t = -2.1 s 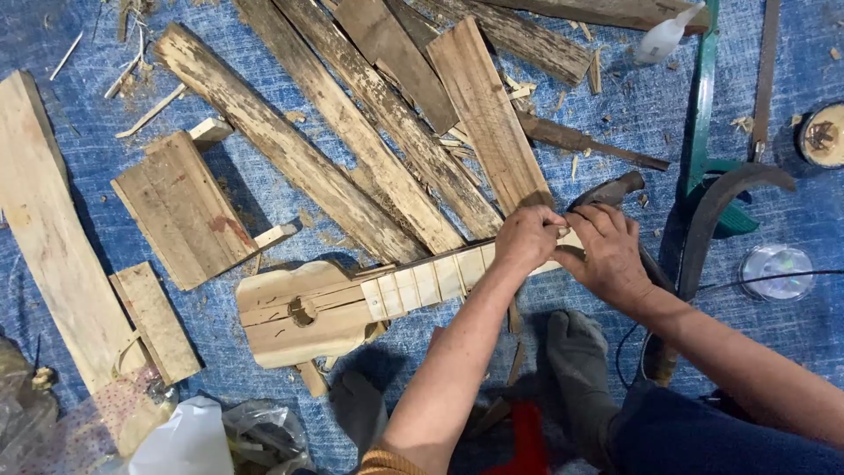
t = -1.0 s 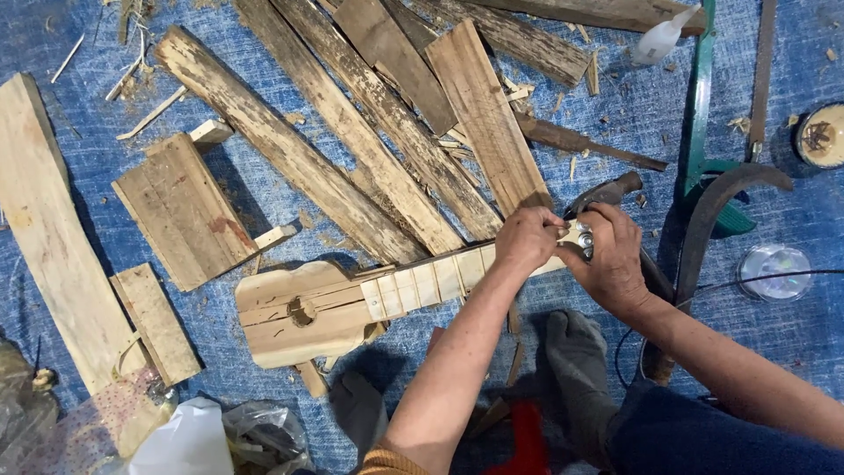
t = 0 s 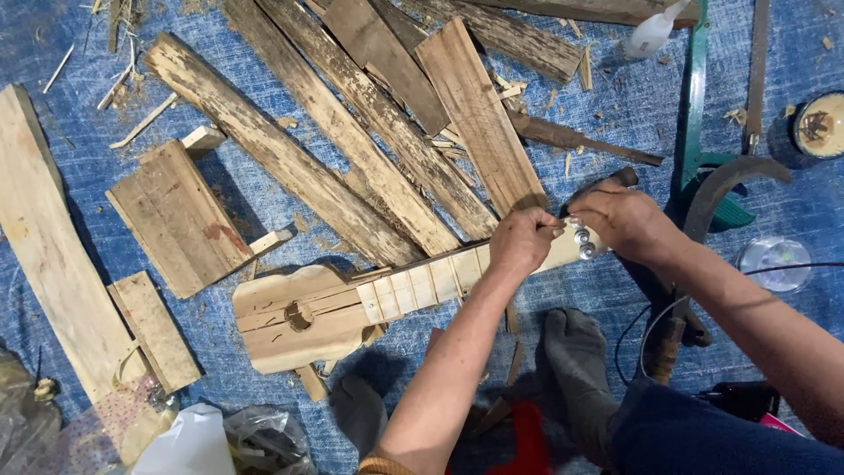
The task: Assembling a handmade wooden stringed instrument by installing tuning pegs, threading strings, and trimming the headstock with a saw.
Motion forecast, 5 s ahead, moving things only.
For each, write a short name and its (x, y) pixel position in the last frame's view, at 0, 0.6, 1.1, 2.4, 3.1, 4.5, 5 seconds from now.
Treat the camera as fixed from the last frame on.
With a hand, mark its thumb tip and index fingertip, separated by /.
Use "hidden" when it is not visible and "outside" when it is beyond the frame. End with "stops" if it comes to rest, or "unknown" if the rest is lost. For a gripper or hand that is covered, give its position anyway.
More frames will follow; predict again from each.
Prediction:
thin clear nylon string: (566, 222) (576, 236) (560, 253) (549, 264) (547, 213) (579, 251) (556, 257)
left hand: (556, 233)/(560, 228) (556, 232)/(557, 228) (546, 233)/(551, 225) (542, 240)/(542, 227) (547, 236)/(532, 230) (543, 247)/(539, 243) (553, 263)/(547, 261)
right hand: (571, 218)/(567, 210) (606, 253)/(597, 246) (561, 292)/(561, 294) (545, 298)/(550, 298) (555, 189)/(546, 196) (611, 290)/(612, 284) (559, 278)/(568, 287)

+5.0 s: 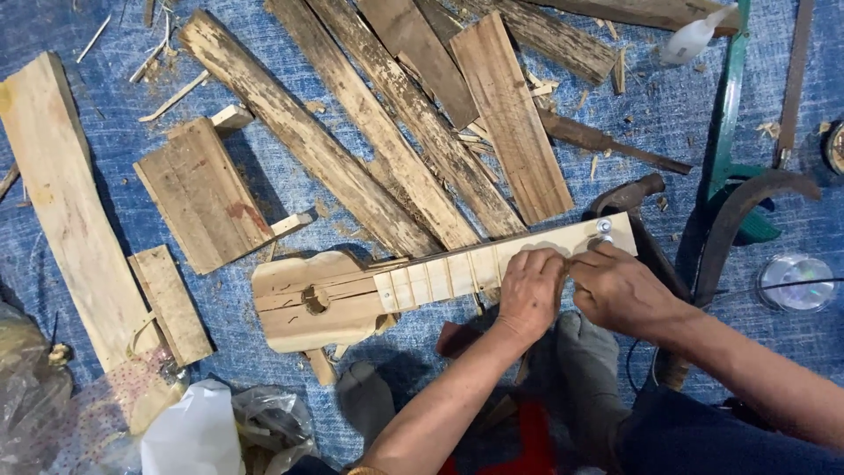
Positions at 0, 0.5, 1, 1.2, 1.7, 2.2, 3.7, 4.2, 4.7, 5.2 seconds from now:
thin clear nylon string: (574, 260) (586, 219) (607, 247) (606, 250) (580, 231) (613, 228) (604, 266) (572, 266) (572, 241) (570, 248)
left hand: (571, 266)/(564, 263) (563, 273)/(561, 268) (556, 273)/(555, 267) (556, 270)/(554, 266) (561, 268)/(559, 268) (555, 271)/(555, 268) (594, 257)/(589, 256) (559, 274)/(564, 272) (554, 226)/(556, 226) (551, 234)/(552, 232)
right hand: (576, 281)/(585, 291) (575, 174)/(576, 182) (641, 235)/(644, 245) (626, 252)/(630, 259) (572, 215)/(568, 219) (655, 200)/(647, 208) (618, 286)/(614, 275) (585, 267)/(575, 258) stops

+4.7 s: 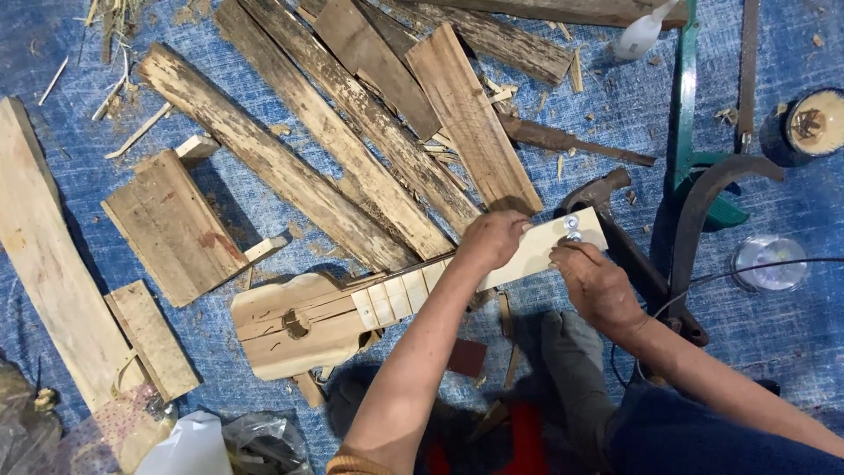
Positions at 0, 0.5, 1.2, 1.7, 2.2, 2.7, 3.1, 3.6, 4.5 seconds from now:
thin clear nylon string: (542, 239) (541, 246) (536, 247) (535, 246) (534, 248) (520, 256) stops
left hand: (525, 226)/(528, 224) (522, 233)/(524, 231) (520, 232)/(514, 230) (517, 237)/(514, 235) (517, 240)/(509, 235) (486, 253)/(485, 248) stops

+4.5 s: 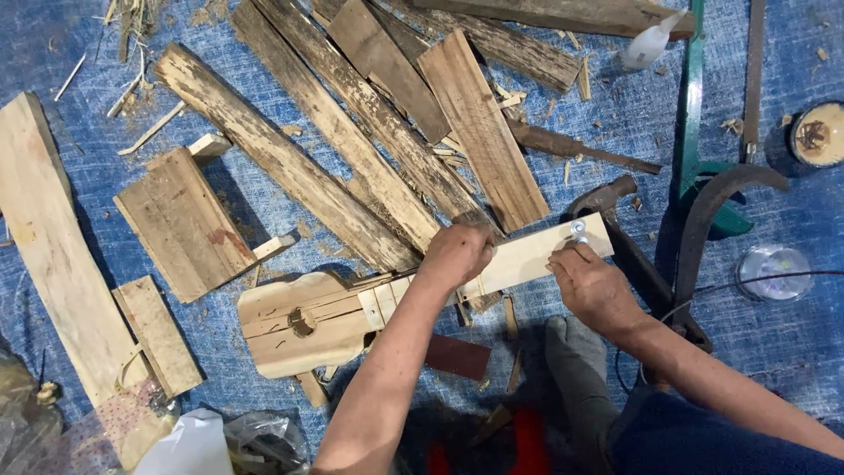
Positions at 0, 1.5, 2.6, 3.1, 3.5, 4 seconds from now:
thin clear nylon string: (524, 253) (487, 264) (542, 252) (539, 252) (543, 252) (547, 252)
left hand: (489, 248)/(487, 249) (419, 268)/(419, 266) (525, 250)/(525, 245) (525, 245)/(530, 246) (532, 250)/(537, 248) (540, 247)/(545, 243)

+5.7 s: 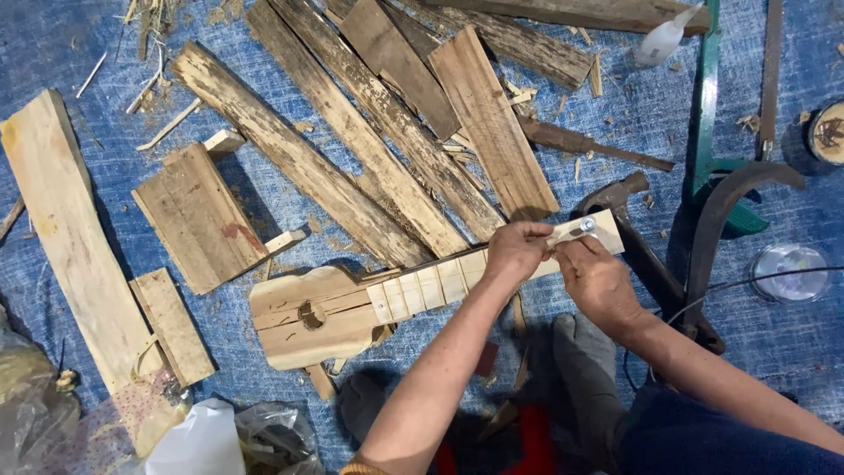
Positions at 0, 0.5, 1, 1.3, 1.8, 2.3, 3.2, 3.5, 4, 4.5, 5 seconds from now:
thin clear nylon string: (553, 243) (556, 242) (570, 234) (567, 233) (568, 234) (563, 250) (570, 249) (574, 256) (606, 240) (615, 223) (617, 228)
left hand: (552, 242)/(550, 232) (549, 243)/(554, 233) (551, 245)/(565, 240) (547, 242)/(565, 239) (548, 243)/(560, 244) (552, 243)/(562, 247) (545, 237)/(559, 241) (547, 237)/(559, 240) (552, 238)/(549, 236) (556, 240)/(546, 221) (563, 269)/(533, 213)
right hand: (555, 255)/(553, 249) (560, 253)/(555, 246) (575, 248)/(574, 235) (573, 241)/(571, 234) (570, 240)/(571, 237) (559, 262)/(563, 254) (582, 260)/(578, 250) (589, 270)/(584, 263) (644, 229)/(652, 227) (664, 216)/(645, 204) (672, 209)/(667, 201)

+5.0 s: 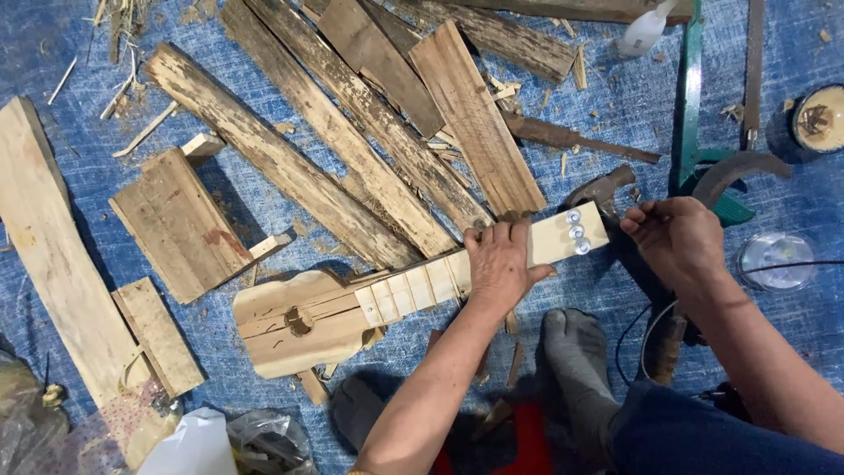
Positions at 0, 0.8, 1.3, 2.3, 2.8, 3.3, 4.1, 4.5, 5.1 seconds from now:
thin clear nylon string: (608, 230) (608, 222) (572, 200) (595, 248) (575, 256) (598, 238) (542, 240) (589, 242) (586, 215)
right hand: (662, 209)/(656, 201) (661, 195)/(664, 192) (584, 155)/(584, 147) (620, 237)/(619, 236) (592, 253)/(591, 249) (631, 211)/(625, 211) (537, 247)/(538, 245) (609, 221)/(607, 229) (595, 194)/(597, 198)

